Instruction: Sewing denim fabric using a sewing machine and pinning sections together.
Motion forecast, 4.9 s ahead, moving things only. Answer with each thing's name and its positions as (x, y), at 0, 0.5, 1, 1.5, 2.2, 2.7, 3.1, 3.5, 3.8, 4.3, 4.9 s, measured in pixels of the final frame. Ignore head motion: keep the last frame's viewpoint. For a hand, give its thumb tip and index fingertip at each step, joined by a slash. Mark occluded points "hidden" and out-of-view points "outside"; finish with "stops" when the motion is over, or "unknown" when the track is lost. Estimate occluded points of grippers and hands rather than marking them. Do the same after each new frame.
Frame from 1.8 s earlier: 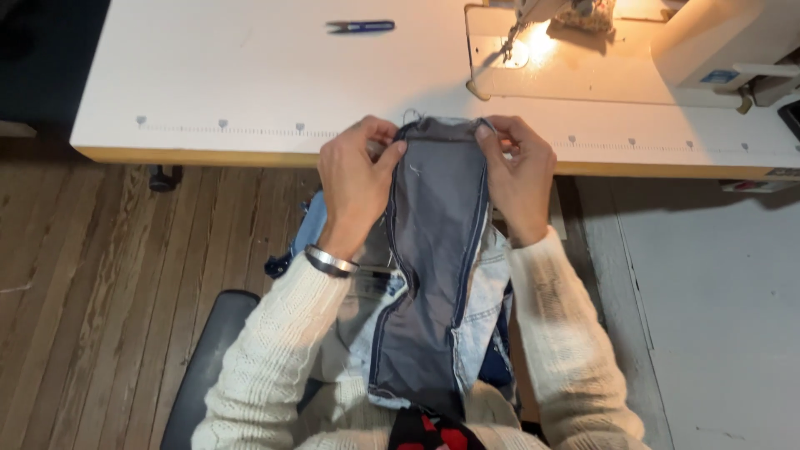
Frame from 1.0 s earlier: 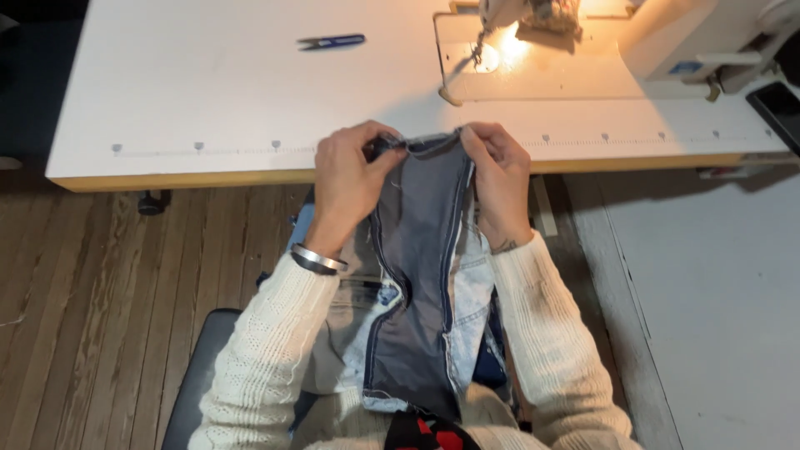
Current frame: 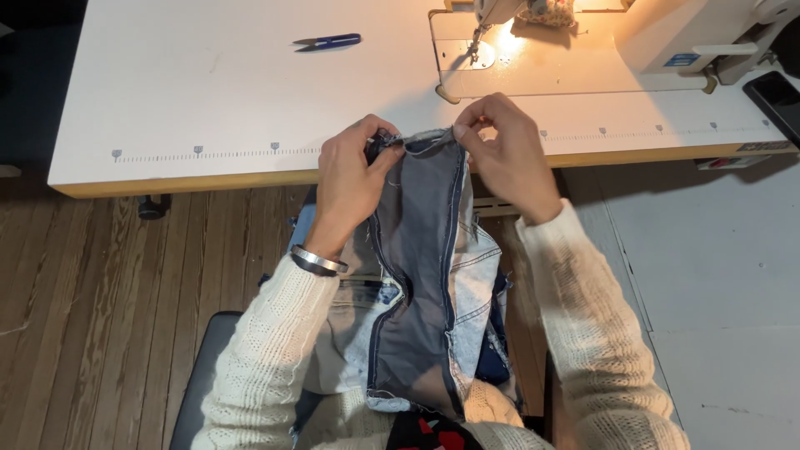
light blue denim piece with dark gray panel: (418, 275) (413, 273) (411, 272) (406, 273) (411, 269) (411, 273) (405, 265) (404, 266) (402, 260) (399, 262) (402, 270)
left hand: (396, 149)/(394, 138) (399, 148)/(396, 138) (390, 153)/(391, 140) (407, 202)/(404, 200) (423, 187)/(418, 189) (417, 187)/(424, 192) (418, 185)/(408, 172) (387, 137)/(384, 148) (385, 116)/(376, 123) (384, 118)/(374, 121) (420, 162)/(416, 158)
right hand: (457, 130)/(458, 124) (458, 125)/(459, 120) (442, 137)/(445, 122) (441, 137)/(452, 115) (476, 115)/(488, 106) (473, 116)/(485, 107) (473, 113)/(484, 107) (477, 113)/(486, 106) (475, 113)/(485, 108) (463, 110)/(471, 102) (468, 108)/(475, 99)

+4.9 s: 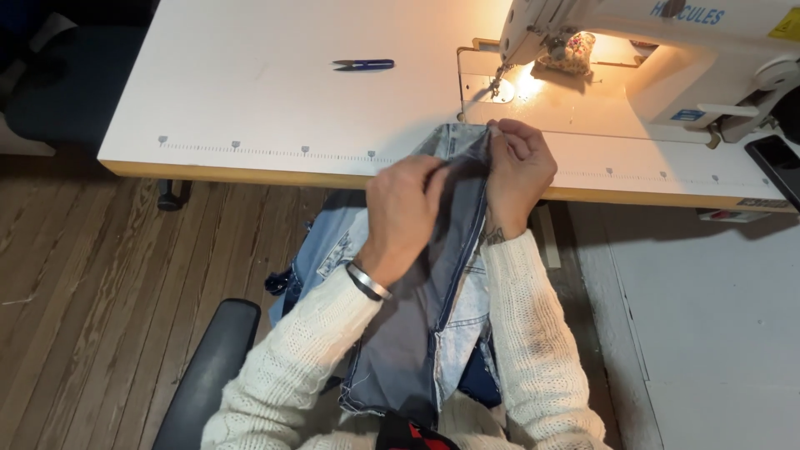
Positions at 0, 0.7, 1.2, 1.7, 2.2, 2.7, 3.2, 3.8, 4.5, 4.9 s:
left hand: (450, 174)/(445, 171) (426, 148)/(419, 140) (426, 145)/(416, 132) (436, 133)/(424, 133) (432, 134)/(419, 124) (424, 151)/(420, 123) (441, 141)/(431, 131) (436, 132)/(438, 124) stops
right hand: (497, 131)/(505, 124) (502, 130)/(512, 125) (499, 127)/(512, 123) (495, 126)/(511, 121) (496, 128)/(514, 124) (497, 126)/(515, 121) (496, 128)/(515, 123) (499, 131)/(520, 123) (497, 153)/(506, 142) (509, 148)/(516, 139)

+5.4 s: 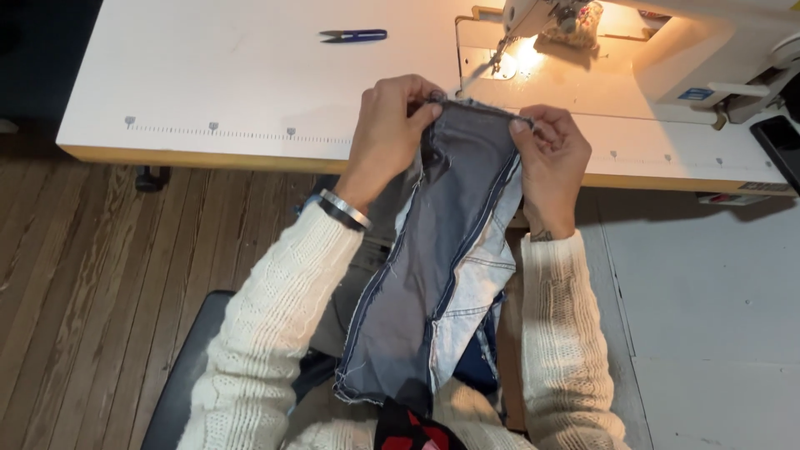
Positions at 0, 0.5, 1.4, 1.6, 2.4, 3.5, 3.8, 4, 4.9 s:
light blue denim piece with dark gray panel: (430, 252) (428, 260) (422, 264) (378, 256) (345, 75) (354, 63) (362, 45) stops
left hand: (434, 112)/(440, 103) (435, 125)/(435, 111) (378, 136)/(379, 123) (273, 122)/(271, 102) (463, 81)/(469, 79) (480, 63)/(481, 71) (505, 62)/(505, 57) (504, 86)/(508, 82) (498, 78)/(495, 82)
right hand: (511, 130)/(522, 116) (510, 133)/(527, 120) (471, 155)/(477, 145) (389, 170)/(397, 156) (471, 157)/(470, 160) (475, 163)/(475, 169) stops

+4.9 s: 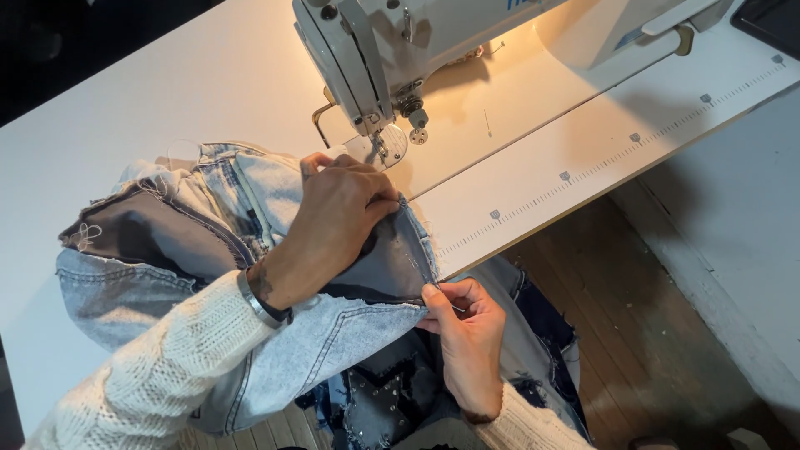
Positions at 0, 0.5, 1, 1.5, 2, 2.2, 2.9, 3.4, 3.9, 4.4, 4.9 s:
light blue denim piece with dark gray panel: (240, 275) (240, 280) (242, 286) (250, 285) (244, 263) (235, 264) (228, 252) (233, 254) (226, 231) (225, 230) (226, 243)
left hand: (396, 205)/(395, 208) (397, 202)/(393, 189) (395, 208)/(388, 203) (394, 189)/(384, 197) (384, 177)/(366, 177) (383, 181)/(365, 182) (369, 178)/(359, 170) (370, 182)/(350, 159) (366, 168)/(352, 151) (371, 159)/(355, 137) (384, 201)/(377, 164)
right hand: (431, 294)/(433, 295) (434, 293)/(430, 295) (433, 293)/(433, 303) (438, 281)/(448, 288) (419, 268)/(397, 219) (419, 275)/(403, 226) (412, 268)/(397, 216) (405, 258)/(392, 211) (399, 254)/(384, 205) (402, 251)/(383, 204) (397, 250)/(386, 209)

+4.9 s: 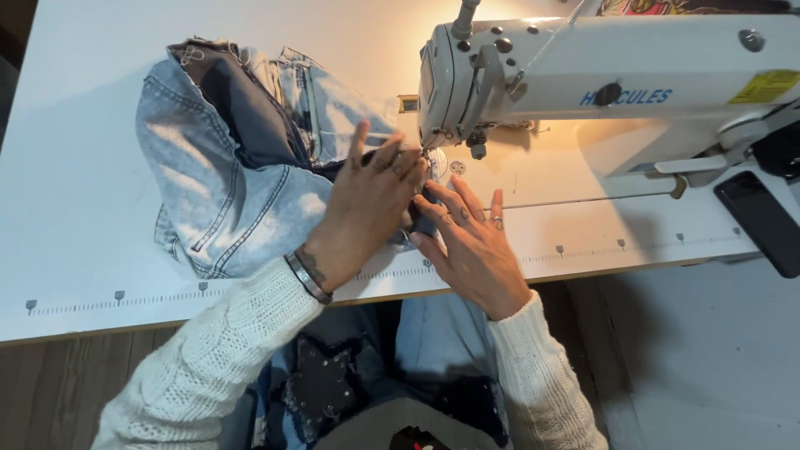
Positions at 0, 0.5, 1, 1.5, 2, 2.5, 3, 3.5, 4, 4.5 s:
light blue denim piece with dark gray panel: (272, 169) (275, 178) (276, 181) (281, 178) (280, 170) (272, 168) (272, 148) (266, 134) (261, 133) (269, 145)
left hand: (415, 195)/(422, 163) (423, 248)/(417, 230) (420, 255)/(424, 241) (431, 252)/(425, 228) (426, 234)/(435, 227) (425, 216)/(423, 220) (417, 189)/(414, 191) (420, 164)/(415, 167) (408, 174)/(417, 161) (400, 180)/(413, 171)
right hand: (413, 237)/(418, 201) (444, 251)/(426, 224) (449, 256)/(425, 235) (449, 253)/(430, 230) (449, 238)/(431, 215) (449, 219)/(437, 200) (450, 200)/(437, 175) (504, 189)/(499, 173) (647, 195)/(650, 167) (641, 198)/(636, 173)

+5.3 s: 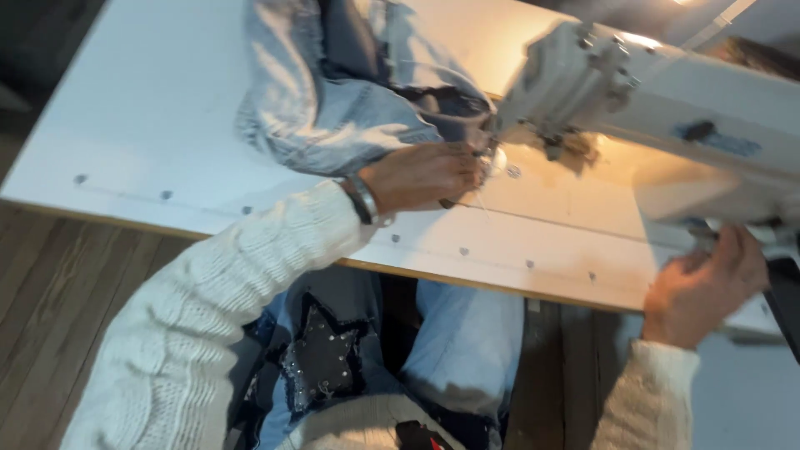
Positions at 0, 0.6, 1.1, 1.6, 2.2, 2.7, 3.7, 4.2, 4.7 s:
light blue denim piece with dark gray panel: (350, 90) (362, 79) (354, 69) (354, 60) (344, 89) (306, 114) (315, 140) (271, 132) (237, 166)
left hand: (463, 181)/(473, 177) (464, 170)/(475, 165) (466, 158)/(481, 153) (462, 156)/(474, 147) (463, 183)/(467, 175) (366, 255)/(380, 237) (372, 241)/(379, 238) (347, 238)/(353, 231) (304, 293)/(317, 289)
right hand: (701, 260)/(721, 227) (703, 258)/(731, 232) (693, 258)/(730, 227) (661, 265)/(688, 240) (541, 233)/(548, 209) (454, 227)/(464, 178) (448, 240)/(451, 253) unknown

